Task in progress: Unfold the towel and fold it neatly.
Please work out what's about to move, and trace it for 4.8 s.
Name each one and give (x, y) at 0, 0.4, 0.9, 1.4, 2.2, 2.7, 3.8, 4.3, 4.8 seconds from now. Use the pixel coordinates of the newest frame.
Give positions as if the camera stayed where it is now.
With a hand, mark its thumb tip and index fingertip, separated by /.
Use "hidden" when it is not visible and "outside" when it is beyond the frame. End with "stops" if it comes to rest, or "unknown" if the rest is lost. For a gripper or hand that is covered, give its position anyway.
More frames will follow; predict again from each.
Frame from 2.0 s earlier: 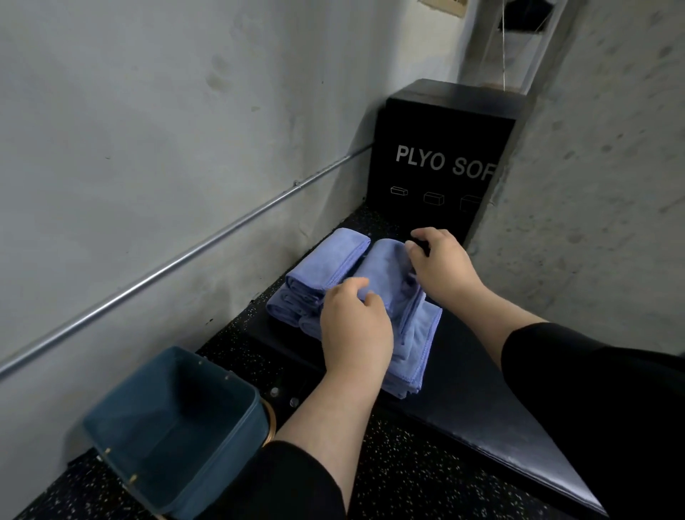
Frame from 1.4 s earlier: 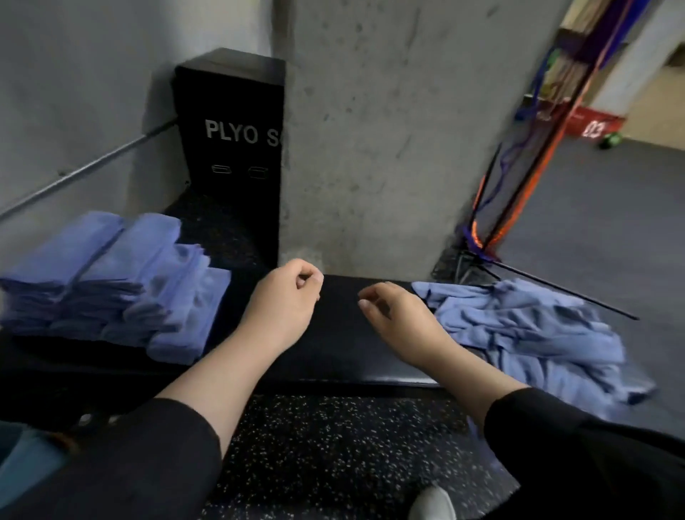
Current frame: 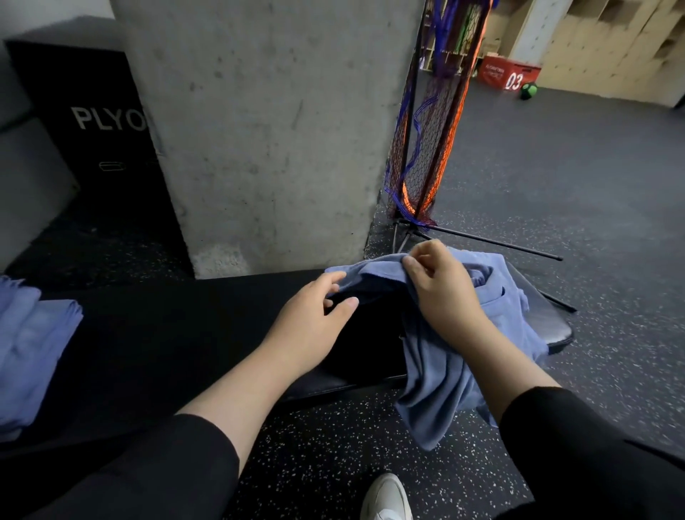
blue microfiber towel: (396, 277) (379, 293) (385, 281) (347, 290) (131, 296) (131, 321) (129, 335) (109, 313) (60, 341)
left hand: (354, 298)/(350, 271) (329, 311)/(321, 296) (333, 303)/(329, 288) (337, 279)/(336, 261) (133, 249)/(152, 263) (180, 257)/(189, 259) (188, 260)/(194, 258) (111, 228)/(86, 266) outside
right hand: (406, 256)/(410, 262) (408, 288)/(413, 271) (426, 250)/(426, 253) (359, 252)/(359, 262) (191, 288)/(200, 265) (208, 266)/(208, 285) (197, 262)/(207, 270) (190, 264)/(222, 276) (275, 297)/(290, 301)

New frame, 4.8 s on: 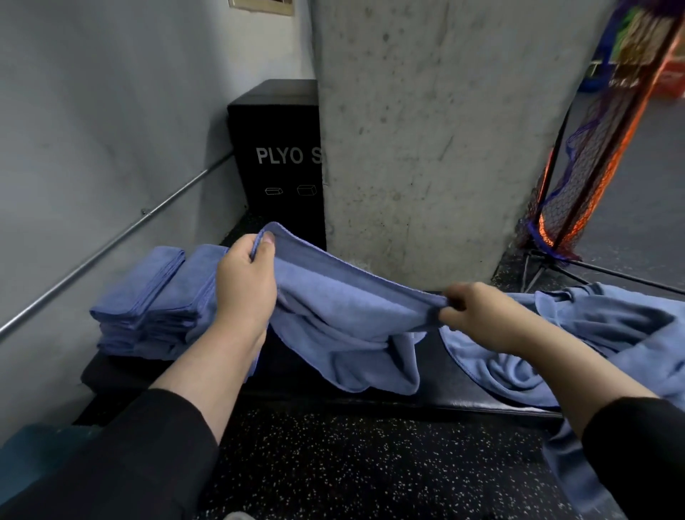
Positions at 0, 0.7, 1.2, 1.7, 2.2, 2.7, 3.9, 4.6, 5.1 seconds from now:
blue microfiber towel: (348, 316) (388, 278) (383, 348) (371, 310) (371, 359) (370, 359) (374, 330) (375, 339) (375, 338)
left hand: (264, 235)/(263, 266) (136, 118)/(169, 134) (213, 206)/(214, 231) (299, 182)/(282, 177) (325, 339)/(315, 328) (303, 348)/(293, 354) (327, 324)/(327, 303) (311, 359)/(305, 347) (350, 386)/(336, 371)
right hand: (445, 311)/(459, 317) (670, 60)/outside (616, 176)/(598, 190) (420, 203)/(448, 175) (415, 343)/(426, 332) (431, 351)/(447, 358) (411, 334)/(415, 342) (444, 365)/(440, 350) (433, 375)/(438, 380)

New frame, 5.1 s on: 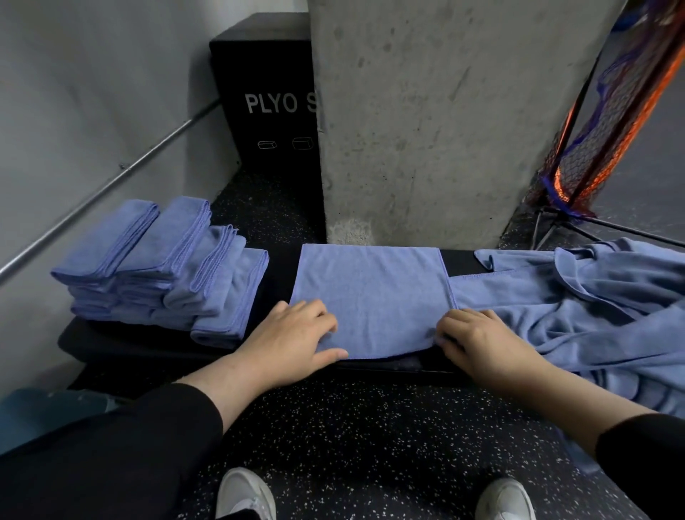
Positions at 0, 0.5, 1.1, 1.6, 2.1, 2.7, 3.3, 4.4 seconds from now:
blue microfiber towel: (375, 300) (377, 283) (381, 350) (376, 313) (374, 330) (382, 305) (378, 331) (375, 331)
left hand: (347, 352)/(332, 335) (307, 310)/(308, 319) (296, 369)/(289, 384) (307, 265)/(307, 276) (318, 292)/(310, 306) (294, 242)/(290, 264) (315, 287)/(304, 302) (301, 255)/(296, 269)
right hand: (438, 339)/(443, 344) (453, 310)/(457, 317) (465, 356)/(476, 372) (443, 276)/(438, 282) (434, 304)/(434, 312) (463, 250)/(461, 266) (430, 293)/(433, 305) (440, 256)/(441, 261)

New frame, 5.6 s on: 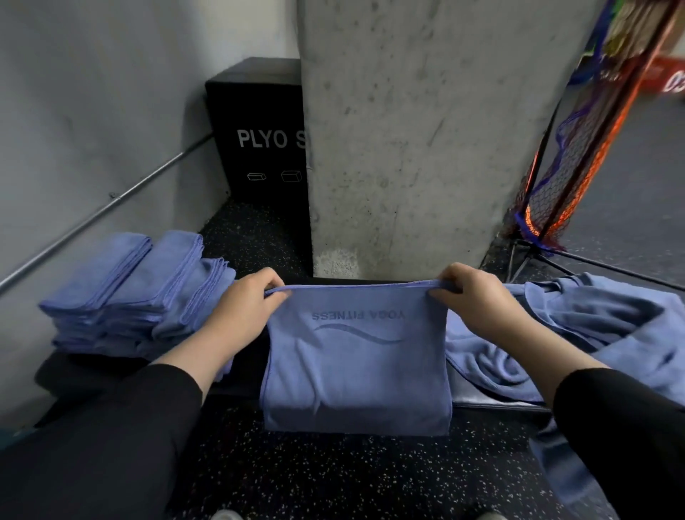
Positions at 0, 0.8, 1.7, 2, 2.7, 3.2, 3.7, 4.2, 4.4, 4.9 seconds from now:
blue microfiber towel: (359, 357) (378, 357) (350, 339) (350, 333) (348, 330) (349, 322) (352, 334) (356, 358) (352, 353) (355, 347)
left hand: (286, 290)/(281, 297) (258, 263)/(246, 284) (332, 340)/(327, 327) (325, 333)/(327, 305) (359, 385)/(347, 369) (289, 344)/(292, 349) (273, 363)/(257, 373) (272, 333)/(262, 343) (280, 319)/(274, 328) (321, 320)/(322, 312)
right hand: (435, 290)/(446, 290) (481, 253)/(479, 257) (372, 332)/(375, 321) (372, 343)/(373, 311) (384, 386)/(383, 379) (393, 369)/(400, 369) (431, 372)/(444, 375) (424, 326)/(439, 340) (414, 313)/(424, 325) (391, 310)/(394, 301)

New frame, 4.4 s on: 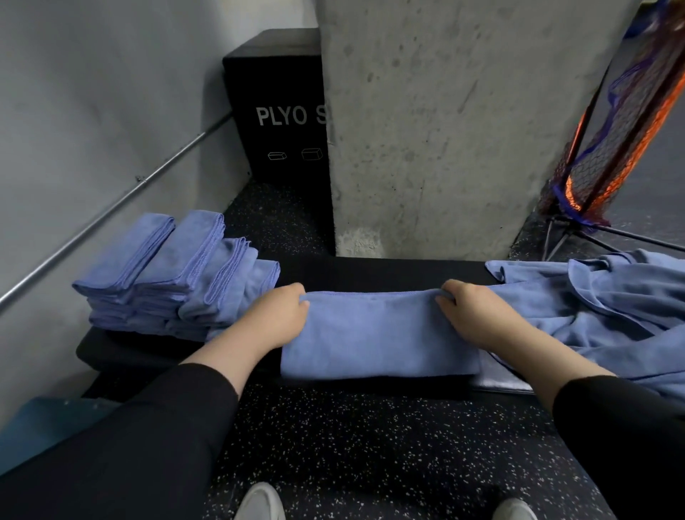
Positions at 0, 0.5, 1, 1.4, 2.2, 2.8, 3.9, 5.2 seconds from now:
blue microfiber towel: (377, 333) (379, 326) (369, 321) (371, 314) (375, 310) (383, 300) (372, 316) (376, 326)
left hand: (303, 299)/(297, 308) (344, 300)/(345, 292) (335, 299)/(339, 293) (327, 313)/(326, 319) (357, 358)/(361, 336) (362, 330)/(358, 336) (339, 282)/(331, 264) (358, 341)/(342, 341)
right hand: (443, 294)/(453, 306) (418, 290)/(421, 280) (380, 312)/(398, 304) (363, 286)/(374, 287) (409, 393)/(398, 351) (404, 349)/(413, 335) (394, 291)/(415, 293) (407, 336)/(419, 336)

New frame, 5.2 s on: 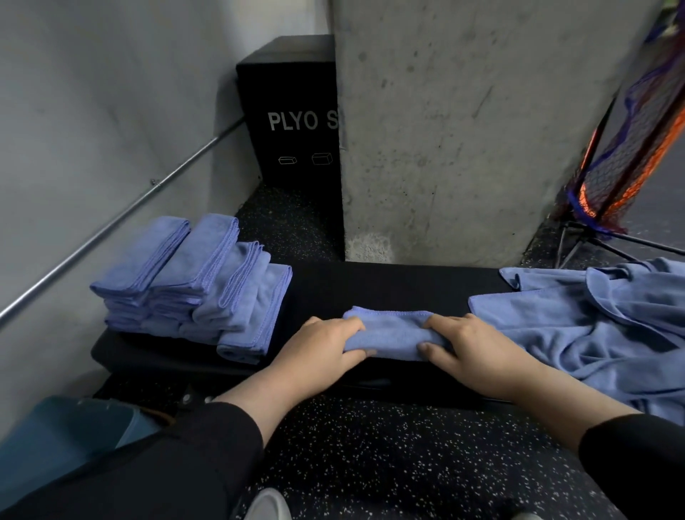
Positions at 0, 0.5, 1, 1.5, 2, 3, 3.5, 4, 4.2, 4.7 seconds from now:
blue microfiber towel: (392, 333) (391, 329) (393, 322) (349, 301) (323, 303) (298, 307) stops
left hand: (372, 348)/(355, 348) (363, 316)/(371, 306) (385, 343)/(373, 295) (342, 311)/(323, 299) (309, 324)/(296, 324) (275, 342)/(288, 335) (361, 283)/(368, 264) (511, 311)/(507, 302) (527, 315)/(518, 316) (541, 318)/(534, 314)
right hand: (422, 343)/(434, 344) (420, 318)/(421, 319) (417, 330)/(414, 308) (379, 270)/(371, 270) (340, 274)/(348, 274) (308, 283)/(322, 272) (389, 274)/(394, 271) (599, 319)/(602, 310) (607, 324)/(607, 312) (616, 318)/(620, 314)

